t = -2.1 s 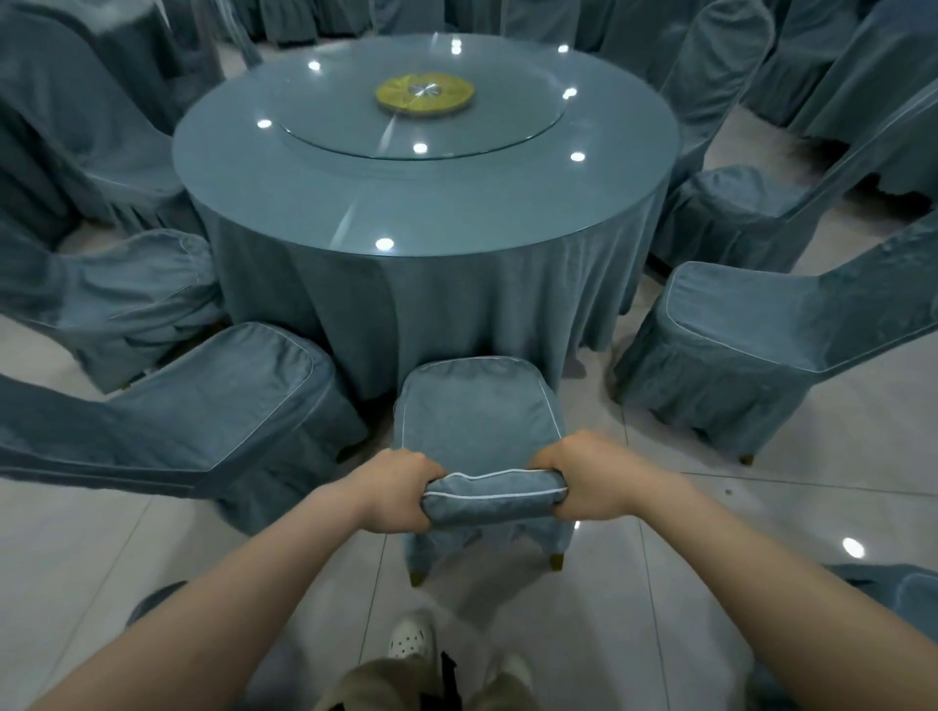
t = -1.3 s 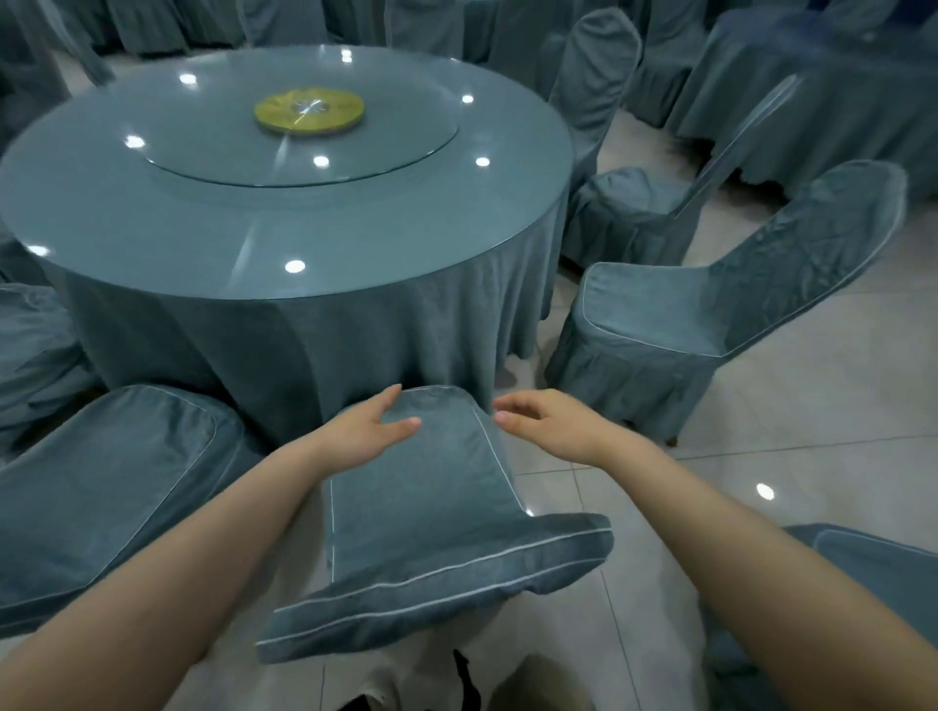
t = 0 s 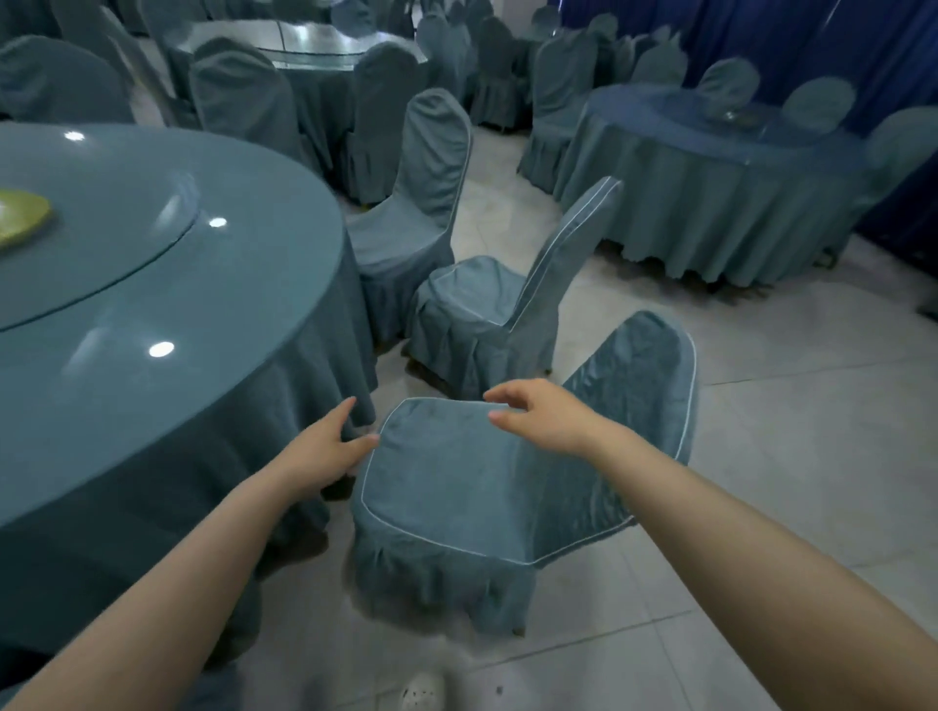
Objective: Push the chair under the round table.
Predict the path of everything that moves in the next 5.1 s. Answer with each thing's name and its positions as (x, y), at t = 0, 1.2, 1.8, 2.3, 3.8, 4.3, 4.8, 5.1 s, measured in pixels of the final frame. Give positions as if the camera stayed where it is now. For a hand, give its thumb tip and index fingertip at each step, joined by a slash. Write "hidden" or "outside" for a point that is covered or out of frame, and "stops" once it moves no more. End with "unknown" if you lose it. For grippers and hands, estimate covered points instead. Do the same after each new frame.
grey-blue covered banquet chair: (498, 484) (496, 475) (491, 470) (478, 483) (485, 453) stops
grey-blue covered banquet chair: (498, 305) (498, 305) (498, 305) (498, 305) (500, 313) (490, 320) (484, 334) (467, 344)
left hand: (381, 430)/(353, 390) (648, 387)/(623, 389) (675, 402)/(643, 396) (656, 430)/(630, 421) (600, 198)/(574, 191) (592, 215)/(580, 213) (606, 209)/(596, 218) (581, 202)/(572, 212)
right hand: (488, 415)/(484, 397) (638, 328)/(638, 342) (663, 366)/(655, 354) (644, 384)/(637, 374) (610, 188)/(596, 183) (616, 201)/(602, 198) (601, 193)/(590, 191) (564, 192)/(557, 184)

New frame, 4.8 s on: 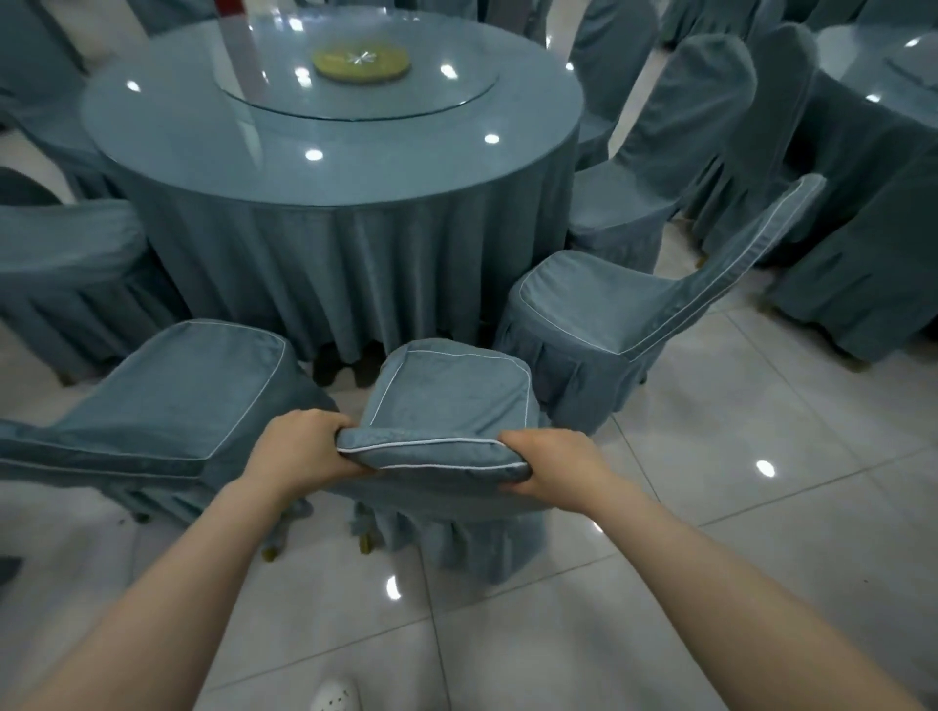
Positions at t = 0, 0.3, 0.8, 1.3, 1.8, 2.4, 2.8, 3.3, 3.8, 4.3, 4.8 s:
grey-blue covered banquet chair: (447, 447) (428, 424) (434, 394) (436, 401) (433, 413) stops
left hand: (376, 465)/(355, 448) (407, 416)/(381, 404) (416, 383)/(407, 365) (393, 392)/(395, 363) (409, 408)/(403, 387) (483, 314)/(463, 298) (627, 213)/(594, 186) (707, 165)/(683, 145) (786, 187)/(756, 188) (771, 239)/(758, 234) (793, 253)/(784, 248)
right hand: (497, 484)/(501, 457) (506, 409)/(516, 388) (516, 372)/(532, 349) (526, 365)/(519, 345) (532, 372)/(529, 359) (598, 309)/(584, 279) (729, 224)/(713, 201) (790, 177)/(775, 165) (817, 202)/(788, 193) (801, 198)/(789, 197) (821, 211)/(806, 207)

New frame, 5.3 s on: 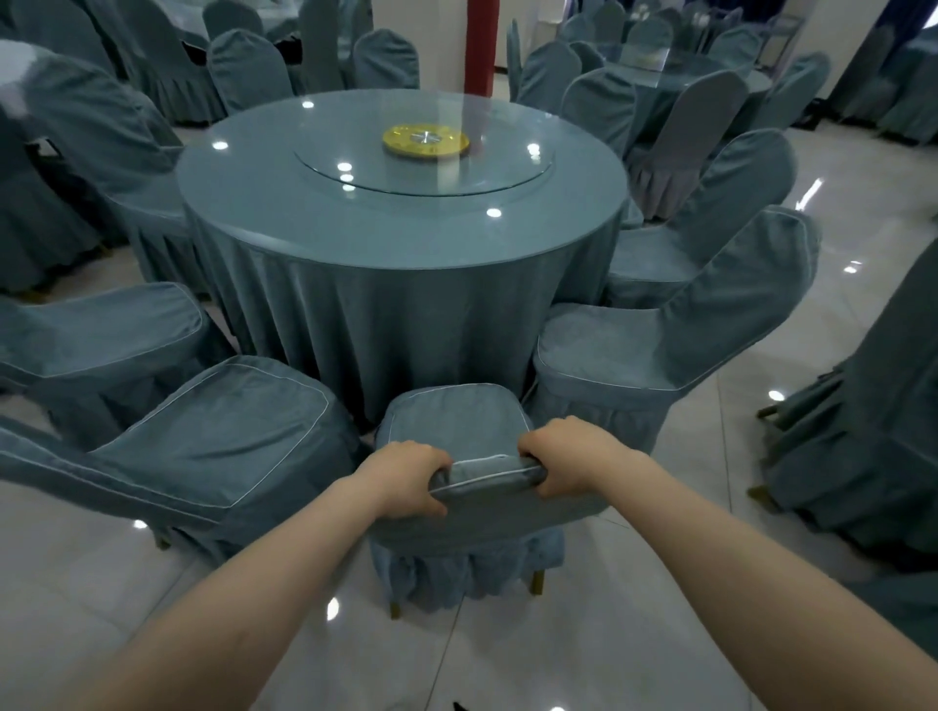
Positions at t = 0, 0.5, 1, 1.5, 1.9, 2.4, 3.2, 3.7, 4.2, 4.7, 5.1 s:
grey-blue covered banquet chair: (645, 349) (645, 349) (645, 349) (645, 349) (660, 343) (649, 346) (650, 355) (663, 380) (683, 385) (584, 416) (584, 416)
left hand: (447, 512)/(444, 483) (549, 465)/(517, 418) (663, 389)/(631, 357) (735, 297)/(703, 281) (775, 269)/(743, 260) (849, 256)/(800, 240) (818, 283)/(816, 275) (853, 322)/(837, 312) (889, 305)/(838, 301) (798, 221)/(760, 210) (741, 178)/(710, 161)
right hand: (537, 485)/(532, 465) (636, 438)/(624, 425) (738, 382)/(721, 375) (803, 277)/(789, 278) (838, 228)/(811, 230) (817, 222)/(792, 220) (810, 248)/(794, 243) (847, 292)/(839, 282) (866, 255)/(861, 266) (806, 210)/(788, 215) (756, 180)/(736, 184)

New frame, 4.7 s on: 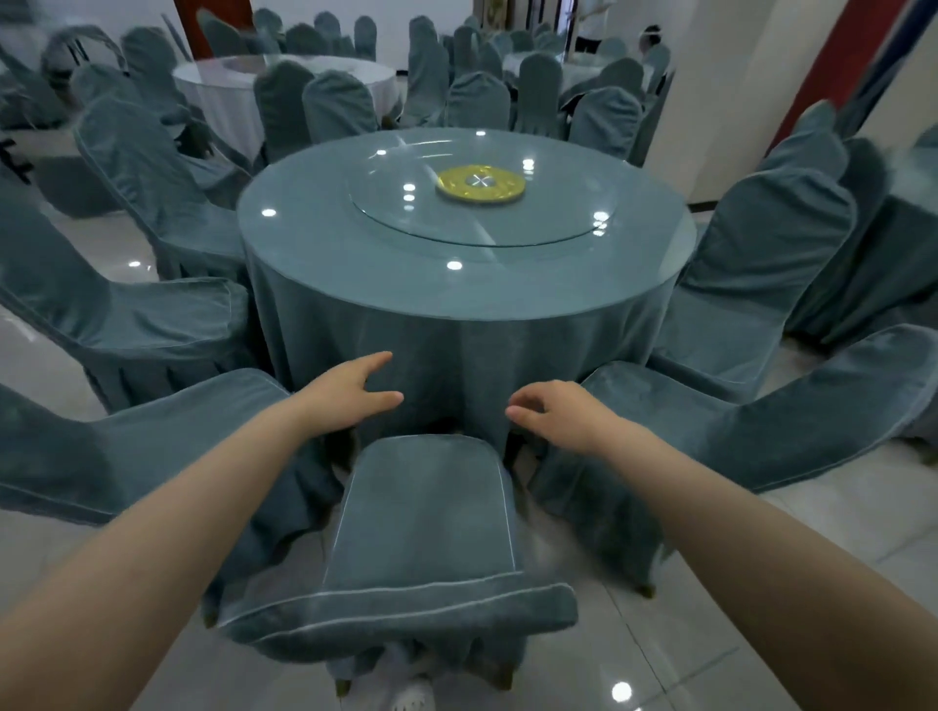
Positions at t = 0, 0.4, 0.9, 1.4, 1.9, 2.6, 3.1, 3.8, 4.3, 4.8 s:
grey-blue covered banquet chair: (418, 557) (418, 557) (418, 557) (418, 557) (418, 557) (418, 557) (418, 557) (431, 508) (429, 507) (428, 550)
left hand: (401, 396)/(389, 350) (428, 300)/(418, 261) (458, 284)/(441, 239) (554, 295)/(535, 253) (617, 313)/(598, 278) (544, 277)/(525, 241) (500, 291)/(474, 265) (496, 431)/(461, 421) (457, 492)/(463, 489) (434, 563)/(440, 555)
right hand: (506, 410)/(508, 407) (508, 329)/(513, 326) (501, 301)/(504, 288) (592, 299)/(590, 284) (644, 305)/(640, 293) (553, 270)/(549, 258) (509, 290)/(495, 283) (541, 433)/(499, 429) (589, 481)/(551, 481) (557, 444)/(507, 419)

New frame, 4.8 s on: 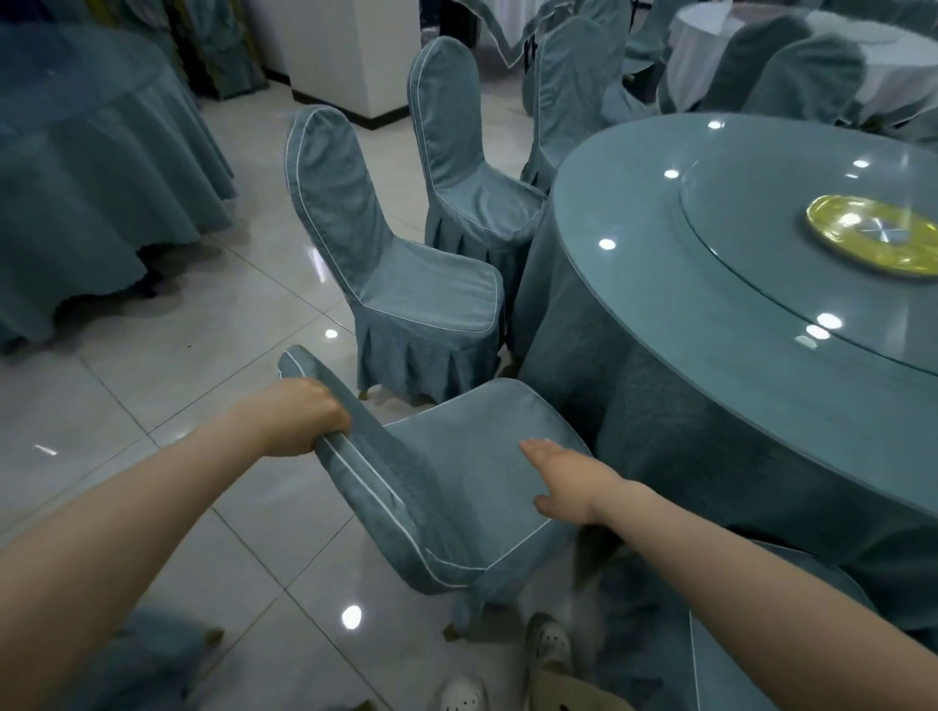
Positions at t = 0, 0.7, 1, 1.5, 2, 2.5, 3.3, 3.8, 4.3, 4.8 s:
grey-blue covered banquet chair: (454, 487) (454, 468) stops
grey-blue covered banquet chair: (725, 638) (725, 638) (725, 638) (725, 638) outside (778, 710) outside outside stops
left hand: (325, 432)/(342, 437) (505, 516)/(522, 414) (731, 580)/(717, 476) outside/(884, 675) outside outside outside outside unknown
right hand: (531, 493)/(520, 430) (703, 525)/(700, 452) outside outside outside outside outside outside unknown

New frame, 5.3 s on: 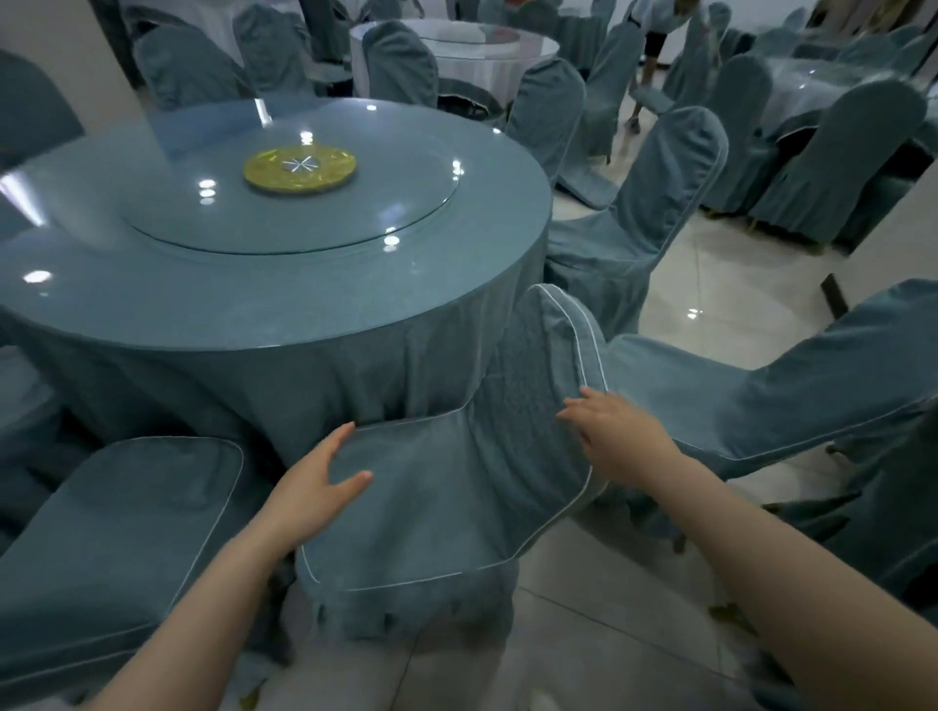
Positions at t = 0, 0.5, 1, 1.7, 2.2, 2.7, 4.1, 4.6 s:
grey-blue covered banquet chair: (440, 498) (451, 489) (462, 505) (427, 590) (440, 586) (472, 577) (473, 528) (473, 528)
left hand: (372, 473)/(351, 419) (483, 479)/(452, 434) (474, 520)/(437, 472) (488, 670)/(495, 676) (540, 685)/(518, 616) (527, 709)/(526, 654) (474, 481)/(443, 450) (458, 393)/(424, 360)
right hand: (583, 425)/(556, 411) (602, 401)/(568, 372) (644, 453)/(618, 407) (563, 681)/(535, 601) (598, 601)/(591, 523) (616, 647)/(627, 566) (572, 432)/(563, 429) (554, 379)/(544, 376)

